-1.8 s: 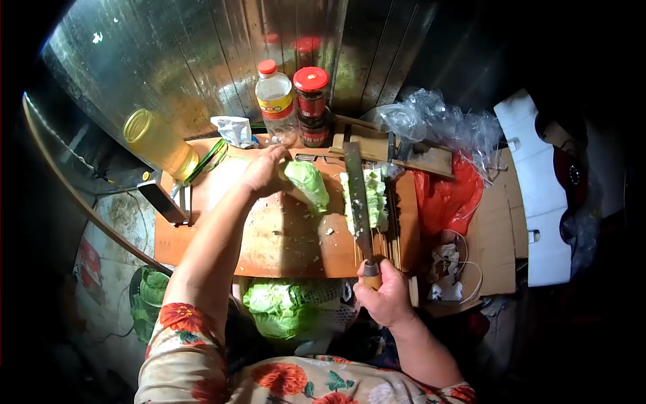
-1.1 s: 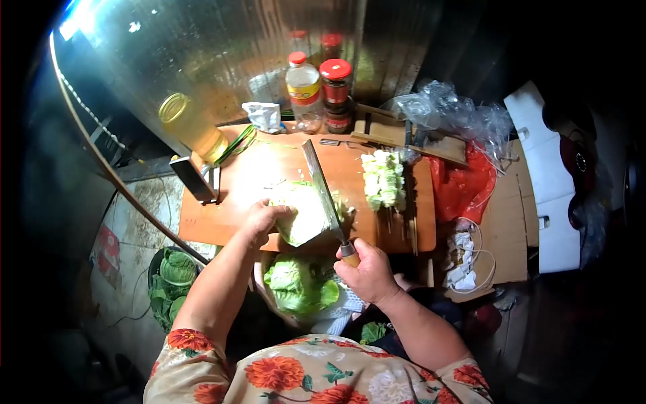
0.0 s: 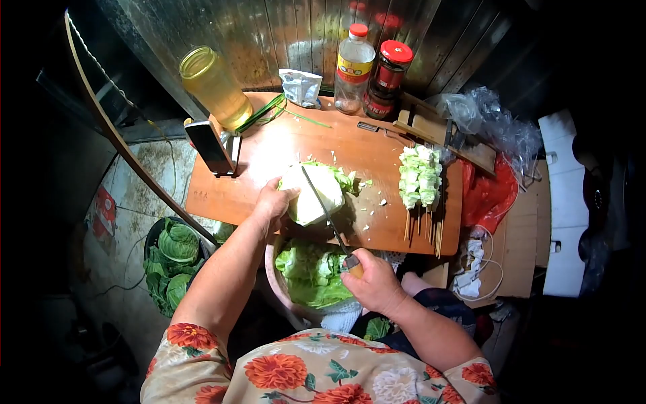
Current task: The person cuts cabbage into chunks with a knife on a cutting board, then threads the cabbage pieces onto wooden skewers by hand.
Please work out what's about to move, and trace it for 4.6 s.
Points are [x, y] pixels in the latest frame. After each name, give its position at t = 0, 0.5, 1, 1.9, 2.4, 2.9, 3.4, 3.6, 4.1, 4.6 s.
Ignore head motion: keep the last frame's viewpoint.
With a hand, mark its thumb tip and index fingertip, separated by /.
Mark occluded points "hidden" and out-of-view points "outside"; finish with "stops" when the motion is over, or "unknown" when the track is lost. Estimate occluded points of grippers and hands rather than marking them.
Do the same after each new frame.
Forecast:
cleaver with wooden handle: [325, 210] [321, 206] [307, 188] [307, 203] [299, 215] [300, 207] [317, 187] [324, 181] [353, 170] [374, 168]
large cabbage piece: [313, 195] [313, 192] [312, 189] [335, 188] stops
cabbage wedge: hidden hidden hidden [282, 202] [286, 216] [286, 214] [266, 185] [258, 186] stops
left hand: [299, 188]/[290, 178] [298, 187]/[292, 177] [297, 185]/[294, 177] [282, 213]/[265, 181] [286, 226]/[266, 200] [278, 222]/[266, 198] [257, 191]/[248, 166] [243, 192]/[231, 170] [314, 211]/[314, 207] [324, 174]/[302, 162]
right hand: [345, 274]/[351, 261] [340, 267]/[347, 255] [323, 237]/[333, 229] [325, 257]/[331, 245] [322, 266]/[326, 256] [320, 254]/[325, 245] [331, 249]/[336, 239] [335, 247]/[341, 238] [352, 246]/[356, 239] [369, 243]/[375, 237]

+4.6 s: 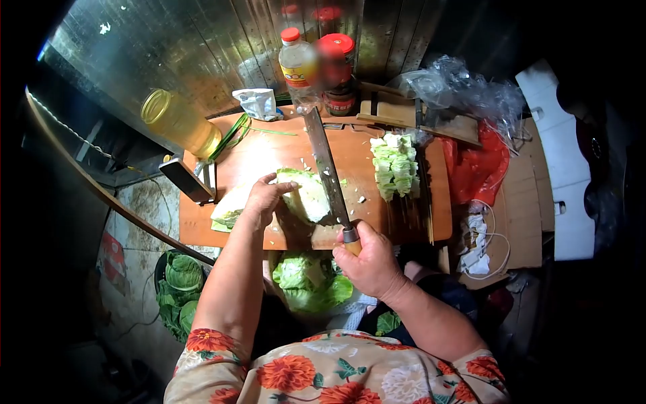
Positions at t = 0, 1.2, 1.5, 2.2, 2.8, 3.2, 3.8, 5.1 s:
cleaver with wooden handle: [328, 172] [309, 207] [313, 200] [338, 199] [337, 198] [344, 189] stops
large cabbage piece: [305, 195] [303, 208] [300, 210] [282, 214] [259, 203] [301, 239] [305, 227] [309, 230]
left hand: [294, 184]/[275, 176] [303, 226]/[283, 209] [305, 224]/[288, 206] [278, 208]/[269, 193] [254, 207]/[250, 179] [292, 245]/[308, 218] [297, 225]/[306, 203] [320, 223]/[318, 206]
right hand: [339, 248]/[344, 241] [326, 262]/[336, 253] [329, 251]/[336, 243] [363, 240]/[366, 233] [362, 252]/[364, 237] [350, 242]/[353, 216] [343, 256]/[342, 238] [317, 237]/[327, 206]

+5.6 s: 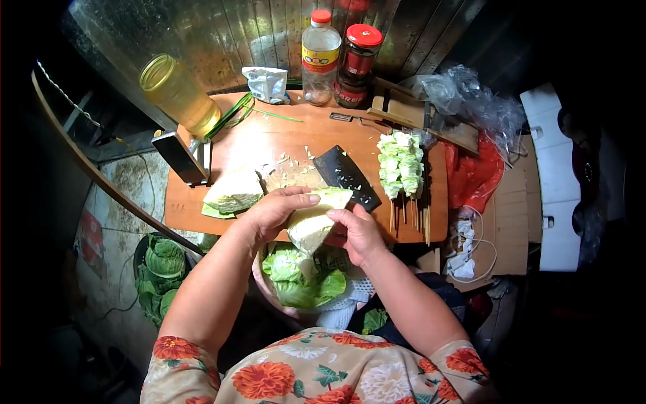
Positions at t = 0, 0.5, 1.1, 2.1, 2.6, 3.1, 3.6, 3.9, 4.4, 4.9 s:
large cabbage piece: [314, 217] [302, 214] [290, 207] [293, 206] [291, 205] [300, 207] stops
left hand: [316, 200]/[319, 193] [298, 210]/[297, 200] [280, 207]/[285, 188] [283, 217]/[286, 187] [285, 216]/[286, 187] [284, 213]/[286, 189] [289, 212]/[289, 188] [289, 212]/[289, 188] [287, 215]/[289, 188] [289, 216]/[294, 186]
right hand: [329, 212]/[332, 203] [317, 214]/[318, 215] [300, 216]/[300, 196] [293, 218]/[303, 198] [299, 218]/[303, 198] [326, 204]/[327, 191] [307, 214]/[304, 194] [308, 213]/[304, 197] [299, 222]/[302, 200] [298, 218]/[304, 196]

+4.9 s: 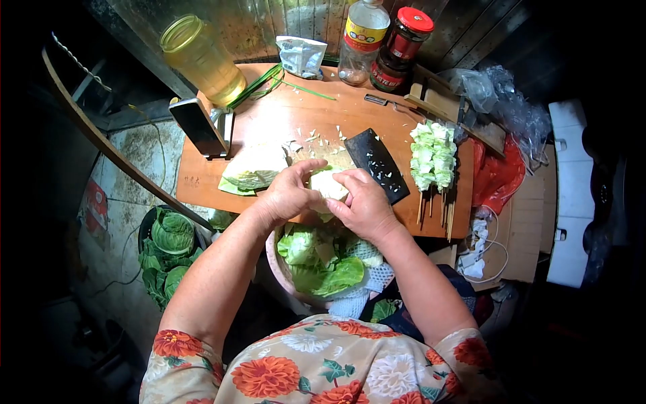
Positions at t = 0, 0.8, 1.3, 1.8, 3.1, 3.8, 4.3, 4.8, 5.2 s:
cleaver with wooden handle: [376, 166] [376, 166] [376, 166] [376, 166] [379, 168] [360, 190] [360, 190] [355, 181] [374, 179]
large cabbage piece: [328, 188] [333, 191] [335, 188] [323, 163] [300, 140] stops
pale cabbage heart piece: hidden [348, 190] [347, 192] [375, 163] [342, 192] [338, 190] [338, 190] [337, 190] [352, 193]
left hand: [319, 199]/[326, 167] [325, 201]/[337, 175] [325, 195]/[334, 185] [306, 169]/[308, 162] [345, 201]/[330, 181] [340, 194]/[324, 182] [341, 194]/[325, 183] [339, 194]/[325, 181] [343, 203]/[349, 185]
right hand: [329, 202]/[336, 179] [347, 198]/[347, 177] [345, 198]/[344, 178] [389, 164]/[389, 149] [381, 224]/[389, 194] [364, 240]/[369, 217] [367, 242]/[364, 224] [357, 229]/[362, 221] [377, 229]/[381, 207]

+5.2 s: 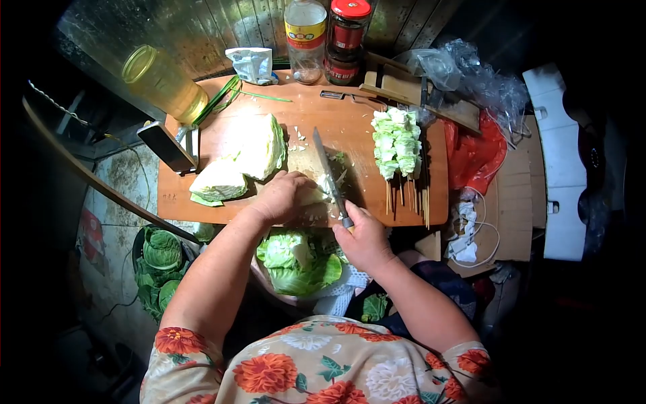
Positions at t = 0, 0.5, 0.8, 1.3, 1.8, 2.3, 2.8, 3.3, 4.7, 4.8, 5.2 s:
cleaver with wooden handle: [329, 174] [322, 202] [313, 200] [316, 198] [325, 183] [335, 179] [323, 190] [320, 185] [315, 187] [320, 180] [338, 154]
pale cabbage heart piece: [314, 191] [303, 195] [304, 194] [305, 193] [307, 195] [312, 183] [311, 183] [310, 183] [306, 181] [307, 179] [326, 158]
left hand: [305, 202]/[310, 183] [294, 194]/[288, 182] [293, 187]/[290, 180] [285, 186]/[288, 182] [296, 194]/[291, 183] [298, 190]/[291, 194] [301, 188]/[289, 190] [300, 191]/[288, 191] [302, 191]/[292, 180] [304, 184]/[296, 178] [320, 162]/[316, 157]
right hand: [340, 223]/[341, 201] [342, 252]/[342, 228] [341, 255]/[342, 225] [345, 247]/[343, 218] [337, 232]/[339, 209] [344, 233]/[347, 207] [345, 243]/[346, 217] [338, 229]/[336, 204] [334, 230]/[333, 207] [338, 224]/[339, 202] [348, 197]/[353, 183]

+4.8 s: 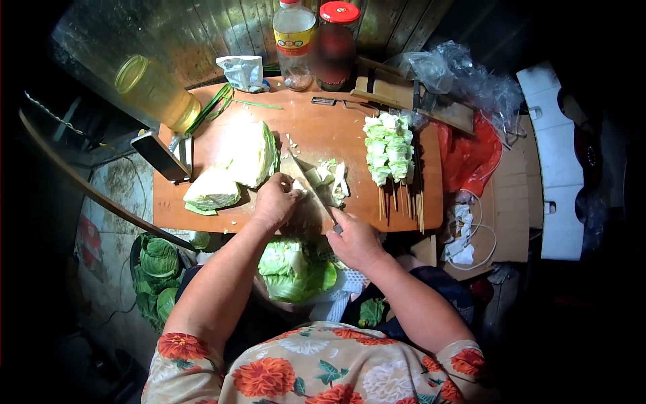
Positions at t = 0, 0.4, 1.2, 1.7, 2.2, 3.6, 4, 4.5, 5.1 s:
cleaver with wooden handle: [312, 188] [329, 162] [312, 170] [298, 183] [298, 179] [292, 184] [284, 175] [281, 166] [300, 176]
large cabbage piece: [253, 154] [253, 154] [262, 152] [281, 179] [285, 175] [277, 178] [277, 181] [263, 207] [271, 209]
pale cabbage heart piece: [300, 187] [318, 165] stops
left hand: [297, 192]/[289, 186] [312, 169]/[308, 164] [267, 178]/[245, 141] [276, 195]/[271, 164] [285, 190]/[276, 172] [278, 198]/[266, 163] [279, 195]/[264, 164] [270, 191]/[254, 170] [283, 176]/[281, 162]
right hand: [330, 231]/[331, 210] [340, 205]/[345, 190] [332, 224]/[337, 200] [324, 234]/[326, 208] [323, 222]/[325, 200] [320, 231]/[318, 209] [308, 217]/[308, 198] [305, 214]/[306, 188] [321, 230]/[323, 206]

